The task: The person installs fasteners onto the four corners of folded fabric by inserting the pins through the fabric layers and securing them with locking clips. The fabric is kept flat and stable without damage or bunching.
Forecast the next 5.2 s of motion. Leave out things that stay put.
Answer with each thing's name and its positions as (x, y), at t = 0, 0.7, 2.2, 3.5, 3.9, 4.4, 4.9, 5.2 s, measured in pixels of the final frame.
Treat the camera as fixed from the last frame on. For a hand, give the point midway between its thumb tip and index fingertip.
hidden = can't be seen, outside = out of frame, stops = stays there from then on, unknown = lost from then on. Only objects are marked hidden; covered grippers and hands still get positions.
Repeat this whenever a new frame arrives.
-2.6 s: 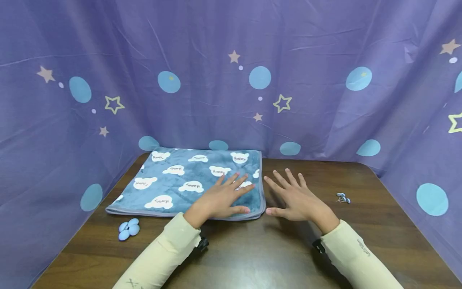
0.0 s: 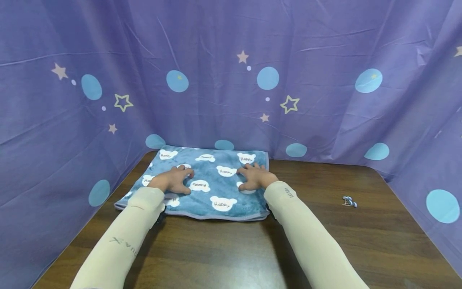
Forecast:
blue bear-print folded blanket: (201, 181) (214, 183) (256, 188) stops
left hand: (186, 186) (202, 189) (242, 193) (294, 209) (311, 218) (315, 226) (311, 210) (306, 196)
right hand: (231, 180) (246, 184) (288, 189) (346, 200) (351, 207) (349, 208) (342, 208) (335, 202)

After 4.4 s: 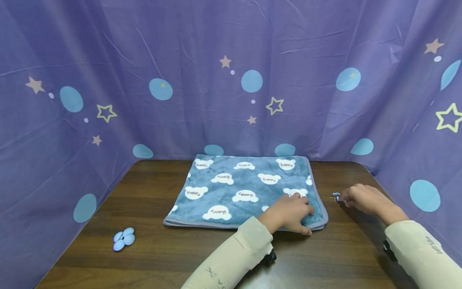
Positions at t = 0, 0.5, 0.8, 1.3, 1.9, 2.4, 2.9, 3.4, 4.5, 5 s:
small blue-headed fastener pin: hidden hidden hidden (314, 183) (291, 175) (279, 171) (277, 171) (275, 170) hidden hidden
left hand: (306, 225) (302, 209) (296, 195) (280, 179) (264, 172) (261, 169) (261, 166) (264, 167) stops
right hand: (338, 204) (332, 205) (324, 199) (309, 183) (286, 179) (274, 175) (271, 175) (270, 172) (271, 166) (269, 165)

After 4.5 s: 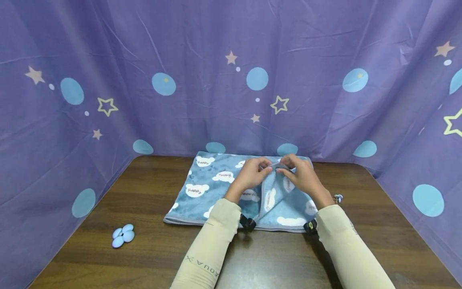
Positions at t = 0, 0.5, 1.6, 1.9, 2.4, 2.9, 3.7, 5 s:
light blue round locking clip: (128, 236) (128, 236) (128, 236) (128, 236) (128, 236) (128, 236) (133, 232) (161, 211)
three light blue round locking clips: (121, 234) (121, 234) (121, 234) (121, 234) (121, 234) (121, 234) (127, 228) (151, 211)
left hand: (268, 167) (268, 167) (235, 179) (208, 185) (167, 202) (141, 218) (130, 233) (154, 216)

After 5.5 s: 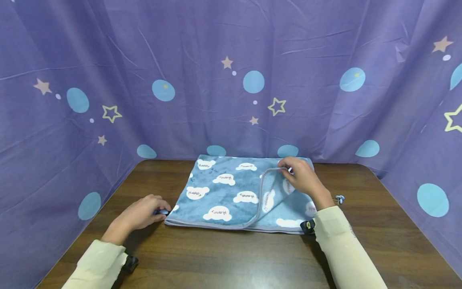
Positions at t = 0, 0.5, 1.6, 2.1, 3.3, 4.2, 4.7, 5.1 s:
light blue round locking clip: (165, 212) (172, 196) (240, 169) (260, 166) (269, 166) (272, 167) stops
left hand: (162, 216) (169, 197) (238, 169) (256, 164) (265, 166) (267, 167) (266, 174) (266, 178)

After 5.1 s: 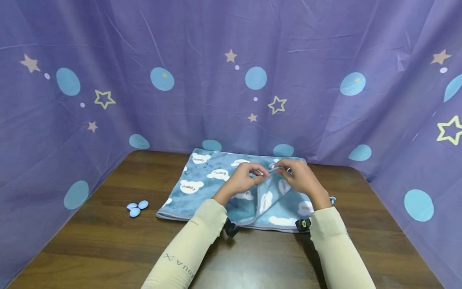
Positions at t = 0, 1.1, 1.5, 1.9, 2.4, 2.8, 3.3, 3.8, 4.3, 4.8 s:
small blue-headed fastener pin: hidden (263, 159) (246, 153) (232, 153) (227, 156) stops
left hand: (263, 177) (253, 168) (238, 161) (224, 159) (216, 164) (215, 168) (240, 173) (269, 204) (279, 219) (282, 223)
right hand: (270, 170) (287, 171) (298, 179) (308, 187) (321, 194) (326, 197) (327, 201) (326, 202) (321, 202) (318, 204)

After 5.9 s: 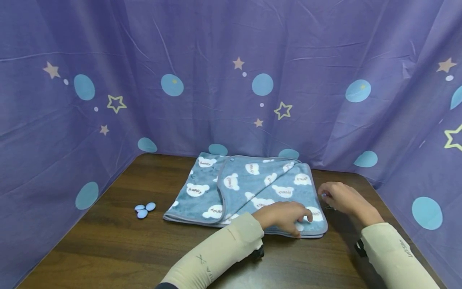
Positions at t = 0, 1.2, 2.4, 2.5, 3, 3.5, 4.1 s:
small blue-headed fastener pin: (324, 195) (311, 186) (301, 180) (299, 181) (296, 182) (297, 178) (295, 176)
left hand: (301, 231) (303, 223) (284, 180) (283, 177) (283, 171) (285, 174) (285, 175)
right hand: (317, 197) (307, 189) (295, 183) (294, 184) (293, 185) (293, 181) (291, 179)

